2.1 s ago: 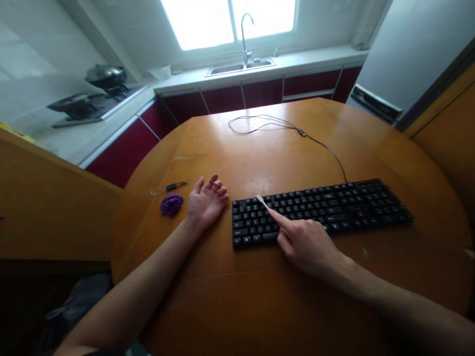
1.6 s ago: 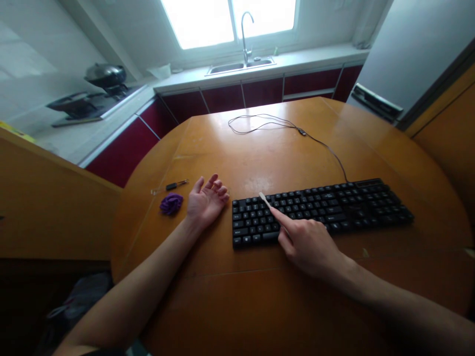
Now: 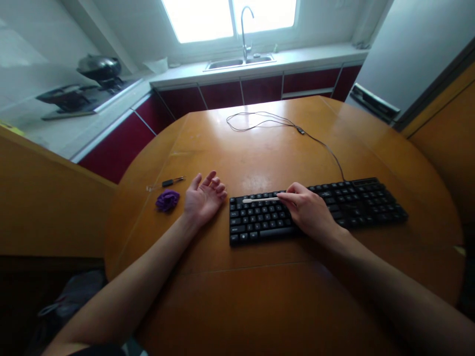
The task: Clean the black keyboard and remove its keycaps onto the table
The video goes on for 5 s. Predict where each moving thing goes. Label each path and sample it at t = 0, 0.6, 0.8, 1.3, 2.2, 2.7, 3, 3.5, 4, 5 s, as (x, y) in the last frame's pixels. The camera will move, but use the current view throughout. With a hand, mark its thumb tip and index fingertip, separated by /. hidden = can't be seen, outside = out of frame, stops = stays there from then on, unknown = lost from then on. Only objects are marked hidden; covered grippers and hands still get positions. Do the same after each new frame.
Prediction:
white toothbrush: (268, 200) (288, 192) (287, 192) (277, 195) (286, 193) (275, 196) (266, 199) (263, 192) (271, 188) (274, 191)
right hand: (283, 199)/(277, 203) (303, 188)/(297, 188) (303, 188)/(297, 189) (293, 193)/(286, 195) (307, 189)/(297, 191) (298, 195)/(286, 196) (290, 198)/(276, 200) (287, 192)/(272, 193) (296, 187)/(281, 190) (294, 192)/(284, 196)

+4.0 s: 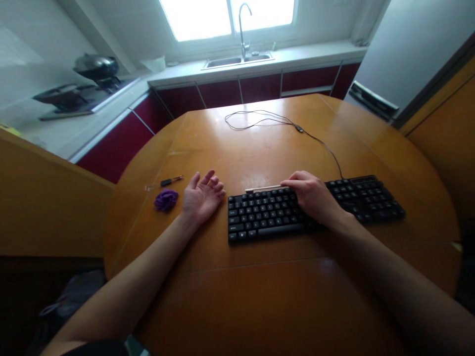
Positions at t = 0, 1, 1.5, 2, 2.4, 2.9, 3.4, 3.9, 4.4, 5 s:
white toothbrush: (269, 187) (273, 190) (254, 204) (255, 206) (256, 215) (262, 206) (267, 208) (267, 211) (268, 217) (267, 202)
right hand: (294, 185)/(279, 189) (292, 191)/(282, 194) (268, 222)/(257, 210) (264, 226)/(256, 214) (265, 239)/(256, 225) (268, 227)/(261, 214) (275, 231)/(266, 217) (274, 235)/(265, 220) (275, 244)/(266, 228) (272, 222)/(266, 210)

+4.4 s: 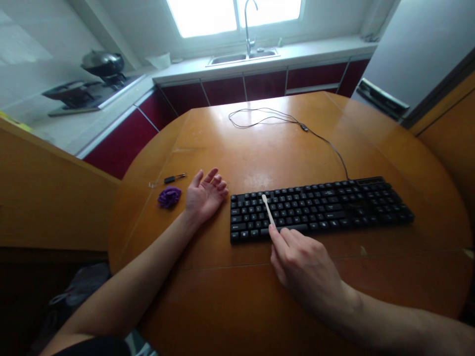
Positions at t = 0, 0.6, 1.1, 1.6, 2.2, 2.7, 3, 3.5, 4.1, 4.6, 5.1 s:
white toothbrush: (271, 218) (270, 202) (294, 180) (295, 190) (308, 188) (295, 190) (300, 187) (297, 184) (298, 185) (298, 190) (302, 188)
right hand: (278, 246)/(269, 228) (274, 223)/(269, 211) (309, 178)/(310, 186) (310, 184)/(311, 192) (325, 180)/(325, 187) (312, 184)/(310, 189) (317, 179)/(316, 186) (313, 181)/(311, 188) (314, 180)/(315, 188) (312, 192)/(304, 192) (317, 192)/(312, 194)

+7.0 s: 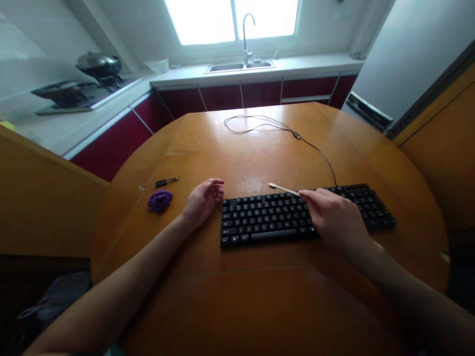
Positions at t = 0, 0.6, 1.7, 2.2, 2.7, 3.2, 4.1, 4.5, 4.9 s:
white toothbrush: (290, 191) (294, 180) (279, 200) (279, 204) (285, 196) (286, 204) (286, 195) (289, 197) (291, 195)
black wired keyboard: (307, 214) (307, 213) (300, 204) stops
left hand: (216, 181)/(221, 184) (245, 251)/(255, 199) (240, 241)/(247, 191) (241, 240)/(246, 191) (241, 236)/(247, 191) (242, 237)/(247, 192) (242, 237)/(247, 192) (242, 236)/(246, 191) (242, 237)/(244, 188)
right hand: (307, 201)/(300, 198) (311, 185)/(304, 184) (291, 220)/(281, 204) (291, 227)/(281, 213) (292, 211)/(283, 198) (296, 222)/(287, 210) (295, 212)/(286, 201) (299, 216)/(289, 201) (300, 212)/(290, 198)

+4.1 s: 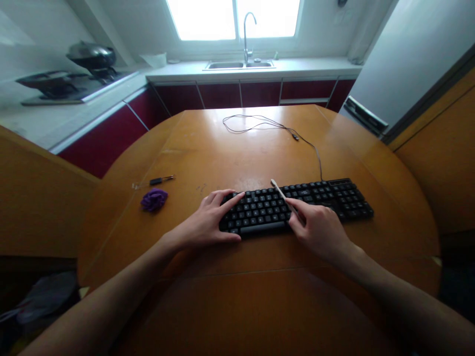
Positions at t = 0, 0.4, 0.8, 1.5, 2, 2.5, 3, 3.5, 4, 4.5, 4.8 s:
white toothbrush: (284, 197) (287, 199) (289, 197) (290, 197) (300, 179) (306, 184) (304, 191) (301, 188) (306, 182) (300, 197) (297, 195)
left hand: (239, 238)/(245, 193) (239, 238)/(244, 191) (239, 238)/(242, 189) (239, 237)/(239, 186) (239, 236)/(239, 186) unknown
right hand: (293, 214)/(284, 202) (296, 218)/(287, 203) (298, 214)/(288, 200) (298, 212)/(289, 199) (313, 182)/(307, 183) (320, 184)/(317, 186) (315, 189)/(313, 195) (314, 188)/(312, 195) (317, 184)/(315, 190) (311, 200)/(310, 204) (306, 200)/(306, 204)

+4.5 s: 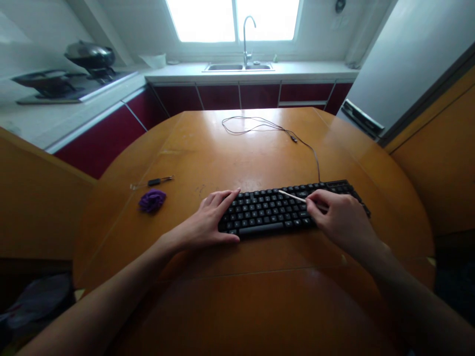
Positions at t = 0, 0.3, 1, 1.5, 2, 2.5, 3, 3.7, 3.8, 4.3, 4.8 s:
white toothbrush: (298, 199) (295, 197) (290, 203) (293, 203) (294, 197) (297, 196) (298, 198) (298, 201) (296, 203) (311, 192) (316, 189)
right hand: (309, 202)/(309, 206) (305, 201)/(304, 205) (300, 214)/(297, 217) (302, 214)/(302, 218) (302, 205)/(303, 208) (306, 202)/(306, 205) (306, 207)/(306, 209) (307, 213)/(299, 208) (308, 214)/(298, 209) (326, 191)/(321, 191) (329, 188)/(326, 190)

